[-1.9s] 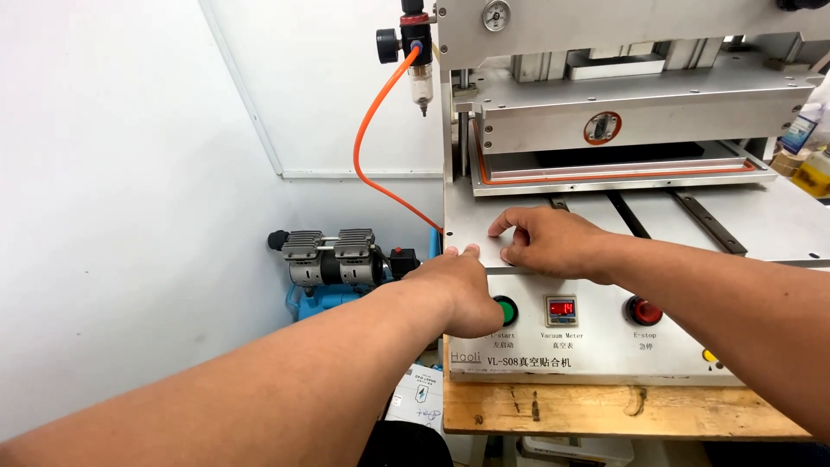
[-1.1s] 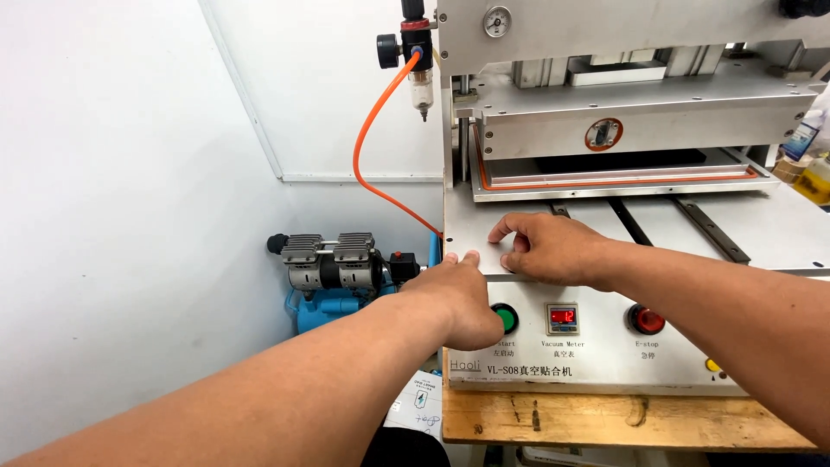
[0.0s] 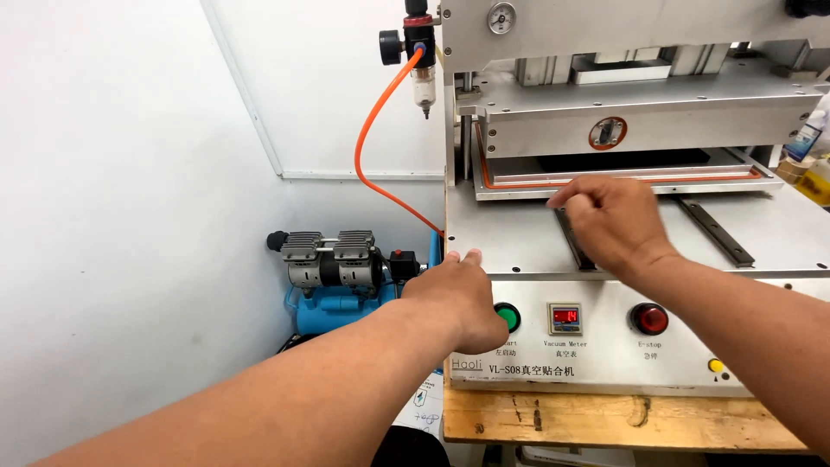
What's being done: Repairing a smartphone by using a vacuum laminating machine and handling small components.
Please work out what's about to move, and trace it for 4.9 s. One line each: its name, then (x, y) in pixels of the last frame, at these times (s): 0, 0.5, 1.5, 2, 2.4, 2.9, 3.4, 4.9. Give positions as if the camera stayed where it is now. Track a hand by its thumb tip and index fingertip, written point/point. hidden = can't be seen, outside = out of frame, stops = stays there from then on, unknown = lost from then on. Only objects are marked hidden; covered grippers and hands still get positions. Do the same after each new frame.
left hand: (476, 326)/(465, 259) (473, 323)/(458, 262) (472, 332)/(461, 300) (474, 334)/(462, 311) (475, 334)/(462, 307) (473, 336)/(461, 304) (474, 338)/(460, 307) (482, 339)/(470, 304)
right hand: (584, 198)/(558, 200) (546, 220)/(529, 230) (538, 227)/(523, 235) (536, 228)/(522, 236) (536, 227)/(521, 235) (536, 227)/(521, 234) (535, 226)/(521, 233) (545, 233)/(533, 240)

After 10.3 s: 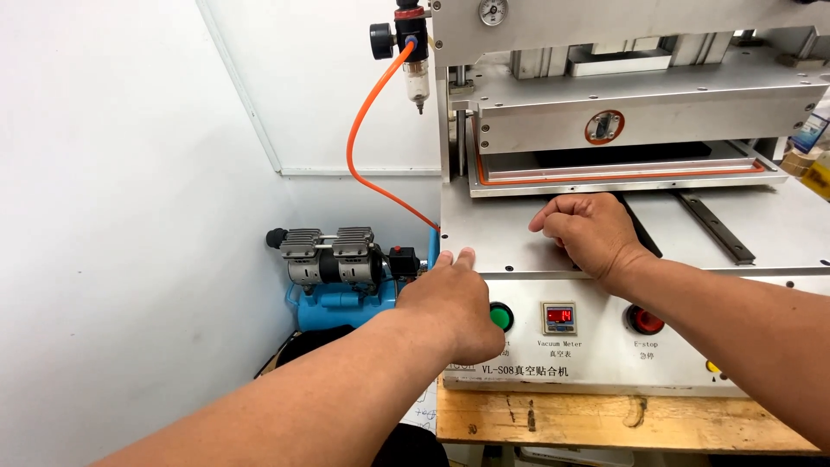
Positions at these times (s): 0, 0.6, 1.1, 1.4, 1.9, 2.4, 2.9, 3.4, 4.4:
left hand: (478, 336)/(470, 299) (664, 254)/(675, 230) outside/(795, 203) outside/(821, 174) outside/(829, 157) outside/(826, 175) outside outside (805, 184)/(818, 143)
right hand: (548, 229)/(532, 234) outside outside outside outside outside outside outside outside

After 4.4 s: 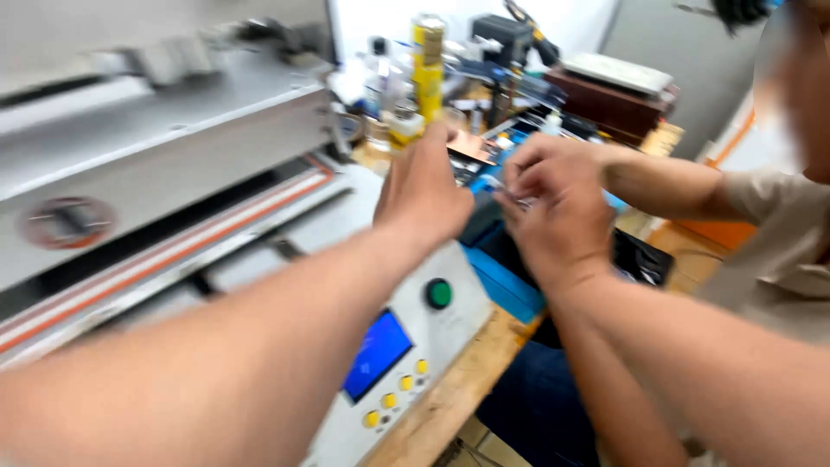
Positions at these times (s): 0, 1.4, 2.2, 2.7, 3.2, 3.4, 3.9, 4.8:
left hand: (457, 188)/(450, 141) (152, 445)/(124, 374) (101, 463)/(122, 383) (107, 447)/(132, 383) (100, 465)/(124, 393) outside/(120, 397) outside/(113, 397) (119, 431)/(139, 372)
right hand: (528, 195)/(522, 188) (285, 349)/(239, 296) (308, 368)/(238, 292) (302, 372)/(238, 291) (300, 381)/(233, 294) (300, 382)/(233, 297) (294, 386)/(225, 300) (306, 370)/(240, 283)

